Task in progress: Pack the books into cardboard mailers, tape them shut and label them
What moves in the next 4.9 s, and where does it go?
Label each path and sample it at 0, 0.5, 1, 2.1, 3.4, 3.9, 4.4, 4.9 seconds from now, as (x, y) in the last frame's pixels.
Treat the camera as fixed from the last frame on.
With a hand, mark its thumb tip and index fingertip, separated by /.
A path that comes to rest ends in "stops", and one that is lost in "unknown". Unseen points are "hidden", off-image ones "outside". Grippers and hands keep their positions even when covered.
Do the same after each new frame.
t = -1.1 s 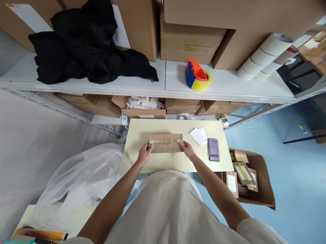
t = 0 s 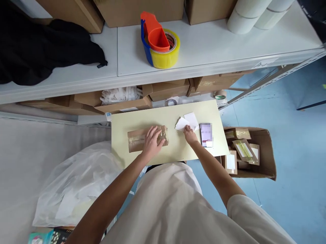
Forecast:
white shipping label: (183, 124) (185, 125) (186, 121) (185, 125) (179, 126) (179, 123) (174, 118) (173, 134)
left hand: (164, 139)/(162, 131) (175, 132)/(174, 128) (181, 119)/(181, 120) (188, 123)/(189, 119) (188, 124)/(185, 127) (188, 121)/(184, 121) (182, 111)/(178, 113) (173, 127)/(178, 118)
right hand: (187, 133)/(183, 127) (187, 128)/(186, 128) (187, 130)/(189, 121) (186, 127)/(186, 128) (187, 127)/(187, 128) (188, 128)/(187, 126) (194, 128)/(191, 130) (183, 131)/(182, 119)

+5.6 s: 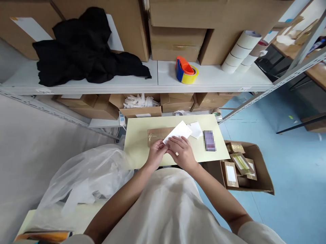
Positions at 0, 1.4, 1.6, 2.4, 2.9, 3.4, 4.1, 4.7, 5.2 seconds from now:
white shipping label: (177, 133) (163, 141) (162, 138) (161, 138) (185, 133) (174, 131) (169, 137) (165, 148) (165, 137)
label backing paper: hidden hidden hidden (152, 129) (134, 102) hidden hidden hidden hidden
left hand: (170, 145)/(168, 144) (168, 150)/(168, 153) (166, 151)/(166, 154) (144, 138)/(143, 139) (136, 103)/(137, 105) (158, 121)/(156, 116) (157, 140)/(154, 141) (154, 151)/(154, 154) (155, 139)/(154, 142)
right hand: (170, 149)/(167, 143) (173, 154)/(167, 152) (166, 156)/(166, 151) (174, 141)/(175, 144) (189, 140)/(189, 143) (179, 135)/(180, 138) (184, 138)/(187, 135) (177, 145)/(178, 149) (173, 135)/(175, 138)

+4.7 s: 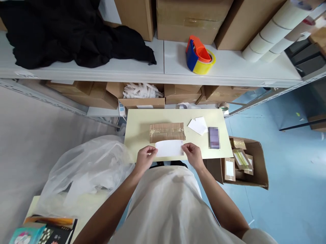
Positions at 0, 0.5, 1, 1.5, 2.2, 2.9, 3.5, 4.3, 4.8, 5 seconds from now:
brown cardboard mailer: (167, 132) (167, 132) (167, 132) (167, 132) (167, 132) (167, 132) (166, 133) (172, 136) stops
white shipping label: (169, 148) (168, 134) (167, 132) (167, 132) (167, 131) (168, 131) (167, 131) (173, 135) stops
left hand: (158, 150)/(156, 152) (157, 136)/(157, 138) (157, 133)/(157, 135) (157, 134)/(156, 135) (166, 138)/(166, 128) (160, 138)/(156, 126) (155, 138)/(147, 128) (156, 138)/(155, 132) (156, 139)/(156, 135) (157, 139)/(157, 134)
right hand: (183, 145)/(183, 149) (178, 132)/(179, 135) (177, 130)/(178, 132) (177, 131)/(178, 133) (168, 138)/(170, 128) (171, 141)/(181, 129) (175, 144)/(180, 133) (188, 137)/(187, 135) (189, 134)/(189, 133) (186, 136)/(186, 134)

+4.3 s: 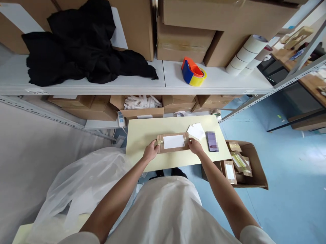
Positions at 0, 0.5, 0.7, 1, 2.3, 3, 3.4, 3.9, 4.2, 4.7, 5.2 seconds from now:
brown cardboard mailer: (173, 142) (174, 143) (172, 144) (171, 145) (261, 171) (238, 158) stops
white shipping label: (174, 142) (174, 143) (172, 143) (171, 145) (260, 170) (237, 158) stops
right hand: (188, 141)/(188, 140) (190, 139)/(189, 138) (187, 141)/(186, 139) (190, 144)/(187, 138) (285, 188)/(296, 192) (220, 157)/(220, 152) (210, 148)/(210, 143) (185, 143)/(180, 137) (153, 168)/(147, 167) outside outside

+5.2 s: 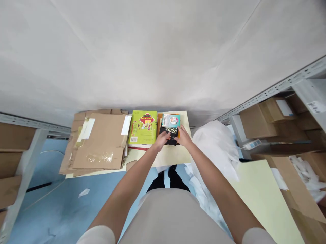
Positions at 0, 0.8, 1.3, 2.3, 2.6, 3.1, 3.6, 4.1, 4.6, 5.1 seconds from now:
small teal and white book: (171, 121) (171, 126) (174, 147) outside outside outside outside outside outside outside
left hand: (170, 133)/(169, 132) (167, 129)/(168, 128) (171, 154)/(167, 143) outside/(280, 238) outside outside outside outside outside outside
right hand: (175, 138)/(176, 126) (175, 133)/(176, 126) (178, 158)/(179, 151) outside outside outside outside outside outside outside

